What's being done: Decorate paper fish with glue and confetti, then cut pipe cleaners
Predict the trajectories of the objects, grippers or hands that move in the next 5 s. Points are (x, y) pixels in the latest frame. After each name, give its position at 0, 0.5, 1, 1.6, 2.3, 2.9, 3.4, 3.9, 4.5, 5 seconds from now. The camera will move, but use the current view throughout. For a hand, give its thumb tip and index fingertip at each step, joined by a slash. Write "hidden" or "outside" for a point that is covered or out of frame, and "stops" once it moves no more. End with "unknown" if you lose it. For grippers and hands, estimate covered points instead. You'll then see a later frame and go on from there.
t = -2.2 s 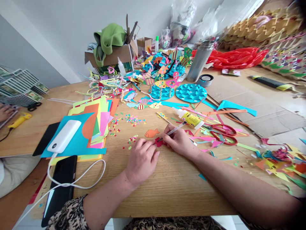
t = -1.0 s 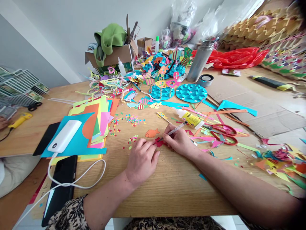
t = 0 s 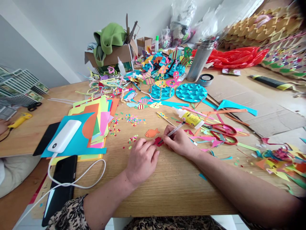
left hand: (157, 151)/(160, 149) (157, 151)/(160, 149) (157, 151)/(159, 150) (158, 150)/(160, 149) (158, 151)/(160, 146) (164, 160)/(163, 148) stops

